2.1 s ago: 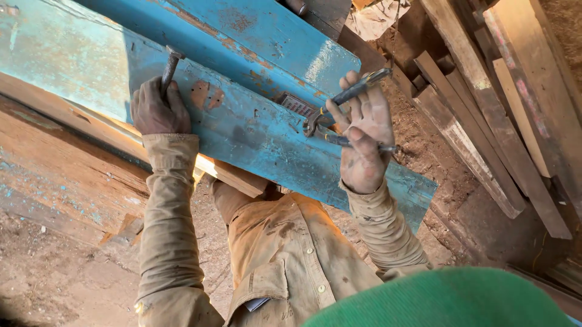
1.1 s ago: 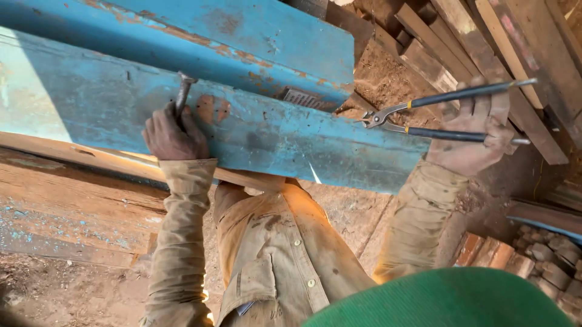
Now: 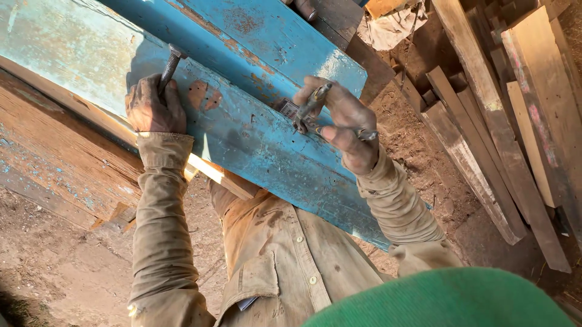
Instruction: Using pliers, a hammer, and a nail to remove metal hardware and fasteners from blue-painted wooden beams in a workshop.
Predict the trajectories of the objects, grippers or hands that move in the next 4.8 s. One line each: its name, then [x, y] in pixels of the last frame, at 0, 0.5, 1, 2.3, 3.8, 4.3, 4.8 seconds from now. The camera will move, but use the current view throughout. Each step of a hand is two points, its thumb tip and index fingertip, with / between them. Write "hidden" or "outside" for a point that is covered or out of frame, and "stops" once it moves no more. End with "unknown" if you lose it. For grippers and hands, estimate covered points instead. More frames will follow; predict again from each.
long pincers with dark handles: [323, 116] [289, 80] [321, 108] [308, 109] [242, 108] [286, 122] [250, 91]
right hand: [329, 131]/[312, 84] [292, 56]/[269, 29] [341, 122]/[316, 80] [344, 108]/[310, 65] [258, 118]/[242, 102] [296, 136]/[275, 113] [231, 73]/[231, 76]

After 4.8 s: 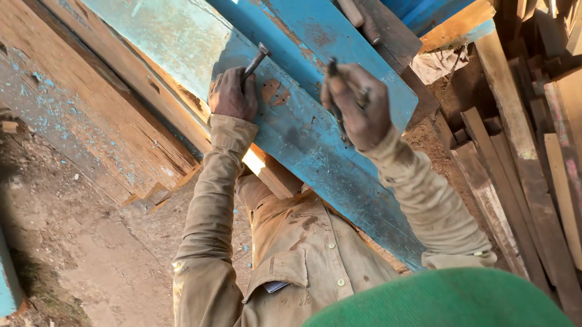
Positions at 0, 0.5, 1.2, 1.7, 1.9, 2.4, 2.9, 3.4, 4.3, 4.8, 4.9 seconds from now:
long pincers with dark handles: [342, 98] [423, 110] [459, 148] [388, 136] [328, 136] [352, 96] [297, 62] [255, 55] [407, 58] outside outside
large steel nail punch: [253, 65] [262, 67] [268, 70] [264, 74] [255, 73] [191, 84] [167, 138] [166, 150] [176, 134] [189, 155] [189, 157]
left hand: [251, 75]/[246, 72] [259, 78]/[254, 76] [266, 80]/[261, 76] [263, 84]/[257, 78] [255, 83]/[250, 76] [198, 95]/[200, 94] [176, 144]/[178, 146] [174, 156]/[177, 157] [185, 142]/[186, 143] [197, 159]/[197, 161] [197, 162]/[197, 163]
right hand: [336, 81]/[325, 83] [475, 78]/[426, 78] [567, 148]/[513, 117] [373, 145]/[378, 131] [317, 154]/[336, 139] [342, 103]/[337, 76] [301, 69]/[290, 36] [253, 63]/[247, 51] [421, 53]/[386, 29] outside outside

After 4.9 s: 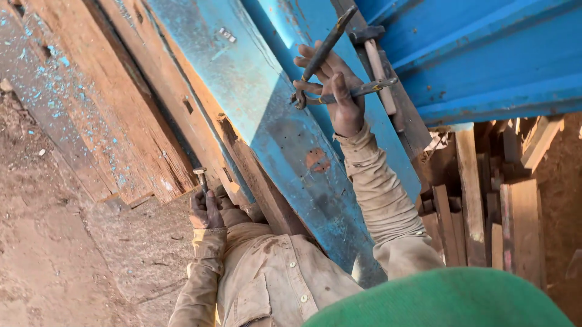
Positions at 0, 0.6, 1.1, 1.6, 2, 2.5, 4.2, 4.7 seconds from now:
long pincers with dark handles: [332, 77] [323, 64] [276, 41] [408, 116] [443, 203] [315, 135] [320, 108] [320, 108]
large steel nail punch: [203, 183] [205, 184] [200, 179] [193, 179] [224, 165] [214, 168] [212, 145] [362, 146]
hammer with wooden handle: [376, 64] [376, 64] [376, 64] [376, 64] [376, 64] [376, 64] hidden [455, 225]
left hand: [210, 190]/[209, 189] [212, 191]/[210, 192] [208, 189]/[208, 191] [202, 186]/[202, 187] [228, 174]/[227, 174] [219, 176]/[219, 177] [212, 142]/[210, 135] [365, 159]/[367, 153]
right hand: [340, 80]/[319, 44] [338, 44]/[309, 56] [273, 25]/[266, 44] [436, 97]/[399, 95] [474, 196]/[437, 182] [309, 155]/[326, 145] unknown

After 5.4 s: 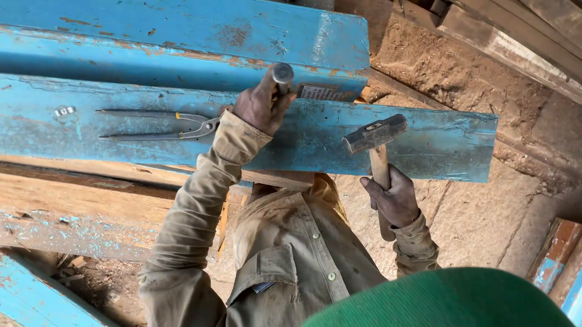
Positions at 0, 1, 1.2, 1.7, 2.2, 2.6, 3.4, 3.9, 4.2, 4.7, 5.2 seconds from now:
long pincers with dark handles: [166, 126] [166, 126] [166, 126] [166, 126] [166, 126] [166, 126] [166, 126] [166, 126] [166, 126] [166, 126] [149, 126]
large steel nail punch: [279, 84] [309, 90] [304, 91] [304, 99] [279, 123] [279, 125] [189, 132] [159, 205] [165, 195] [168, 186] [173, 187]
hammer with wooden handle: [378, 162] [448, 87] [382, 109] [376, 108] [367, 118] [375, 122] [331, 82] outside [271, 6] [190, 38] [190, 38]
left hand: [291, 95]/[281, 79] [307, 103]/[305, 87] [303, 104]/[300, 91] [303, 111]/[303, 94] [339, 126]/[319, 88] [330, 116]/[322, 93] [207, 137]/[205, 134] [167, 200]/[170, 198] [174, 191]/[175, 188] [176, 183]/[177, 179] [183, 184]/[182, 180]
right hand: [364, 180]/[368, 178] [402, 120]/[407, 104] [366, 134]/[373, 125] [361, 137]/[369, 124] [371, 134]/[379, 112] [376, 136]/[386, 113] [355, 89]/[353, 68] [324, 19]/outside [307, 28]/[308, 1] [173, 142]/[162, 99] [181, 145]/[178, 112]

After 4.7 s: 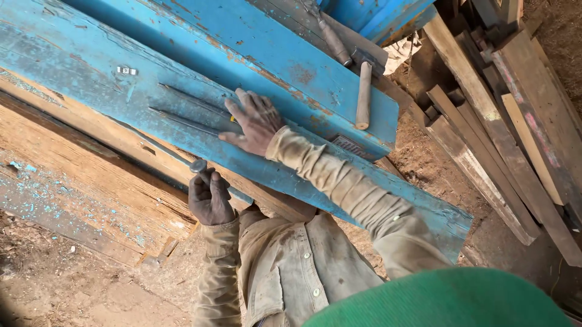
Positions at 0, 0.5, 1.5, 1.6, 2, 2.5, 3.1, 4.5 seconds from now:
long pincers with dark handles: [202, 112] [209, 116] [310, 115] [308, 122] [306, 150] [249, 138] [471, 124] [355, 199]
large steel nail punch: [204, 174] [207, 177] [223, 187] [224, 187] [219, 188] [205, 186] [251, 178] [352, 191]
left hand: [214, 175]/[212, 171] [218, 178]/[216, 174] [232, 186]/[229, 182] [232, 186]/[228, 183] [228, 186]/[225, 184] [215, 184]/[214, 183] [257, 181]/[255, 180] [357, 200]/[359, 177]
right hand: [223, 138]/[231, 99] [225, 142]/[237, 115] [317, 122]/[289, 107] [314, 127]/[287, 117] [300, 171]/[280, 164] [247, 153]/[256, 152] [509, 119]/[443, 108] [342, 201]/[342, 193]

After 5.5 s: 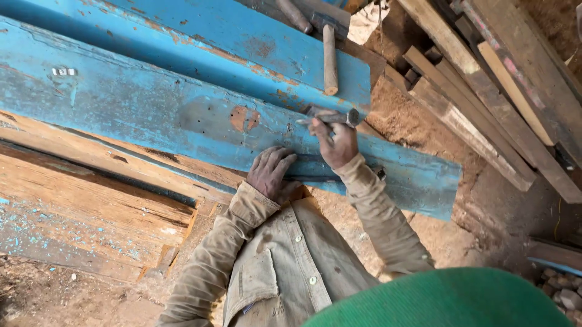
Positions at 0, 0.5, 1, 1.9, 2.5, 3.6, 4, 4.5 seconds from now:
large steel nail punch: [329, 119] [340, 116] [344, 109] [328, 102] [331, 103] [277, 153] [225, 156] [215, 169]
hammer with wooden handle: [329, 51] [329, 51] [329, 51] [329, 51] [329, 51] [329, 51] [329, 51] [337, 38]
left hand: [299, 183]/[294, 153] [298, 184]/[293, 153] [297, 183]/[293, 153] [298, 182]/[291, 153] [297, 182]/[291, 153] [286, 166]/[288, 158] [232, 158]/[238, 151] [219, 164]/[214, 159]
right hand: [318, 120]/[315, 118] [324, 116]/[322, 115] [332, 110]/[327, 112] [318, 103]/[315, 109] [327, 100]/[323, 104] [278, 168]/[290, 161] [331, 47]/[339, 52] [329, 46]/[338, 48]

